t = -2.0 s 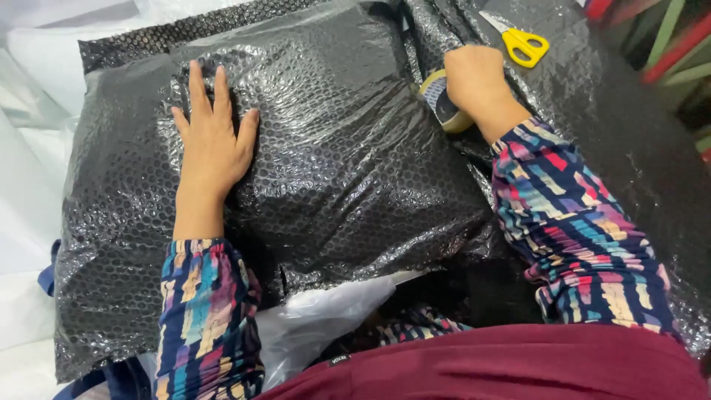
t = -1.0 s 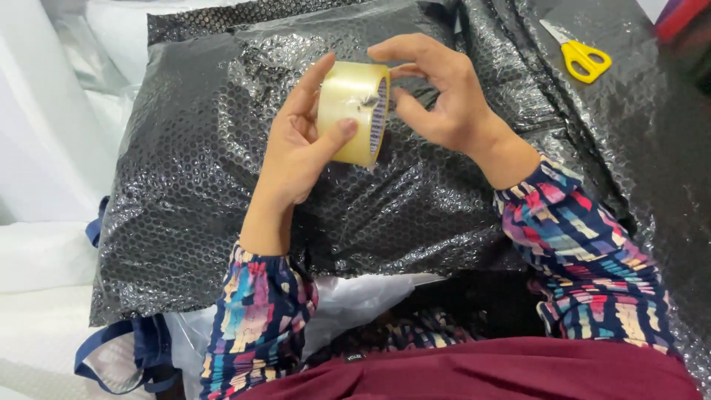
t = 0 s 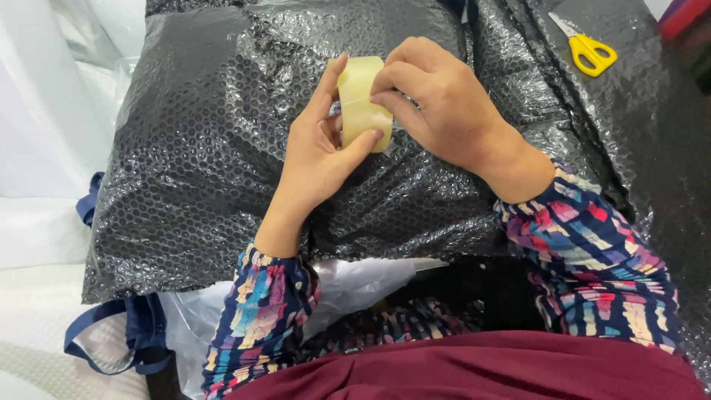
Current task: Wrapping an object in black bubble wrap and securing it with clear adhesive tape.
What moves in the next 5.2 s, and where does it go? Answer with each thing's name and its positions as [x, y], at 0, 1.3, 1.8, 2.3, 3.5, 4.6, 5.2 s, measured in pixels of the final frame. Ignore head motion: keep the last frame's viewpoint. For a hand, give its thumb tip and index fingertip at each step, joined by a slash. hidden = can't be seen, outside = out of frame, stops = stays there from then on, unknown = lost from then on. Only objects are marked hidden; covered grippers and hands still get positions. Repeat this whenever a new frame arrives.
roll of clear adhesive tape: [363, 104] [398, 119] [429, 209] [415, 187] [341, 194] [344, 243] [345, 240]
left hand: [373, 141]/[342, 59] [342, 168]/[329, 115] [331, 209]/[332, 125] [324, 180]/[333, 110] [346, 203]/[330, 166] [330, 215]/[325, 161] [333, 200]/[336, 172]
right hand: [379, 97]/[379, 94] [427, 80]/[427, 75] [434, 167]/[431, 171] [419, 145]/[417, 146] [348, 168]/[346, 167] [370, 218]/[342, 215] [350, 228]/[346, 226]

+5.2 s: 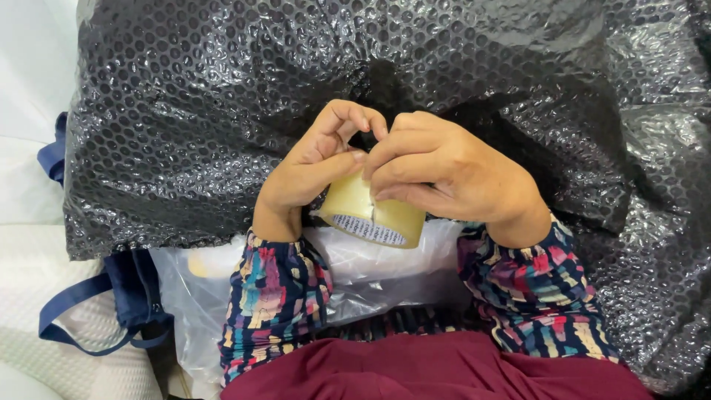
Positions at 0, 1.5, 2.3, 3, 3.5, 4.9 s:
roll of clear adhesive tape: [373, 208] [370, 197] [369, 183] [360, 181] [366, 183] [365, 187]
left hand: [360, 160]/[366, 129] [342, 195]/[370, 122] [330, 211]/[344, 150] [353, 216]/[367, 141] [359, 216]/[372, 145] [352, 184]/[358, 159]
right hand: [381, 195]/[377, 194] [402, 170]/[355, 157] [387, 159]/[391, 156] [377, 173]/[354, 137] [374, 165]/[364, 153] [369, 158]/[371, 155]

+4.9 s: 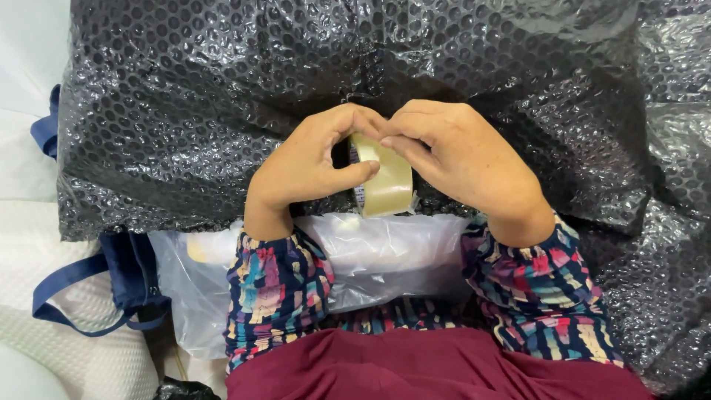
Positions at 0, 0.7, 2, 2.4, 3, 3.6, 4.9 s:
left hand: [368, 171]/[376, 144] [364, 157]/[373, 147] [369, 151]/[370, 147] [374, 150]/[372, 148] [372, 150]/[372, 149] [375, 151]/[369, 154] [379, 152]/[383, 153]
right hand: [389, 144]/[390, 141] [409, 145]/[399, 131] [408, 151]/[377, 144] [403, 156]/[380, 146] [403, 154]/[389, 148] [399, 168]/[396, 163] [457, 130]/[450, 136]

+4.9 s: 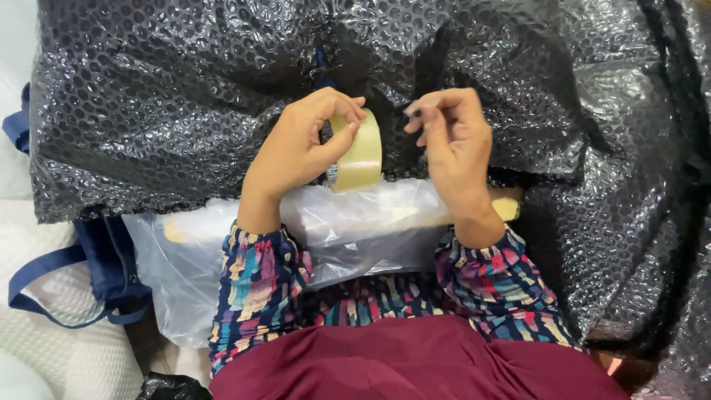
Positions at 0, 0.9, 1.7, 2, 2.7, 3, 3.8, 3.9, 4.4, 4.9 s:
small crumpled tape scrap: [419, 114] hidden hidden hidden hidden hidden hidden hidden [486, 214] [486, 214]
left hand: [358, 129]/[362, 130] [356, 132]/[357, 132] [355, 137]/[354, 138] [357, 145]/[356, 145] [349, 169]/[346, 146] [348, 162]/[343, 158] [349, 157]/[343, 153] [350, 158]/[344, 153] [350, 154]/[346, 152] [352, 146]/[347, 152]
right hand: [431, 104]/[426, 111] [490, 222]/[492, 216] [413, 182]/[412, 155] [373, 151]/[369, 141] [378, 148]/[373, 143] [374, 151]/[371, 146] [373, 158]/[375, 151] [373, 157]/[376, 150] [371, 151]/[375, 148] [368, 142]/[372, 149]

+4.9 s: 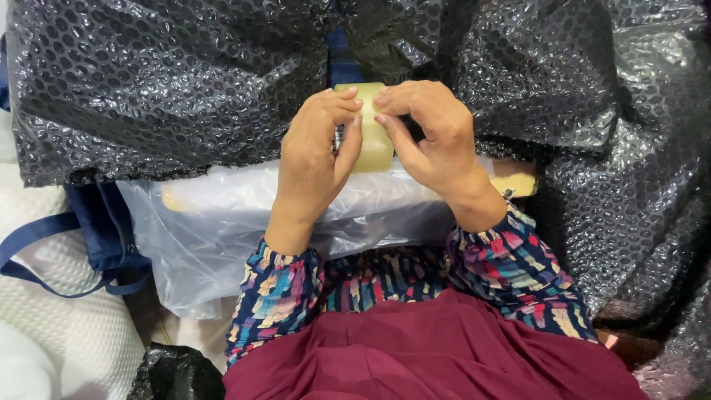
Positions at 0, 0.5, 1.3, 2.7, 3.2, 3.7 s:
roll of clear adhesive tape: [367, 128] [369, 132] [368, 136] [363, 143] stops
left hand: [362, 112]/[356, 120] [362, 110]/[359, 111] [348, 121]/[354, 97] [360, 112]/[365, 110] [364, 127]/[371, 104] [356, 133]/[367, 103]

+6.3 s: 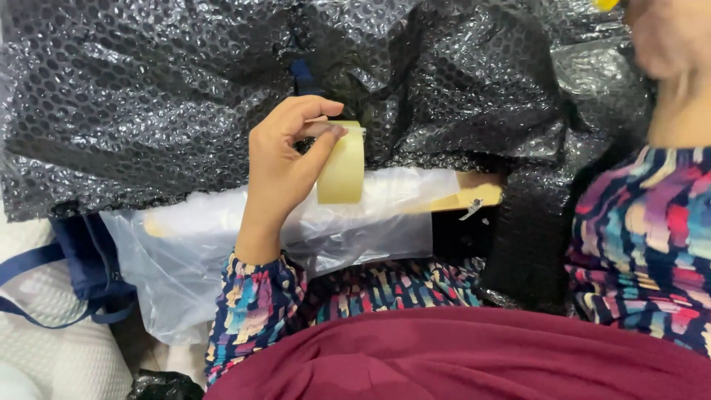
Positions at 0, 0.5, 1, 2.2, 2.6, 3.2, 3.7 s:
yellow-handled scissors: [605, 4] [402, 157] [395, 167] [420, 365] [399, 144] [373, 143] [430, 138]
left hand: [337, 131]/[339, 111] [330, 128]/[344, 112] [327, 131]/[336, 98] [339, 130]/[338, 101] [327, 125]/[341, 92] [322, 121]/[338, 87] [335, 119]/[342, 90]
right hand: [585, 10]/[569, 1] [439, 170]/[409, 155] [428, 170]/[407, 152] [447, 350]/[417, 355] [429, 168]/[415, 144] [401, 166]/[386, 141] [452, 173]/[433, 133]

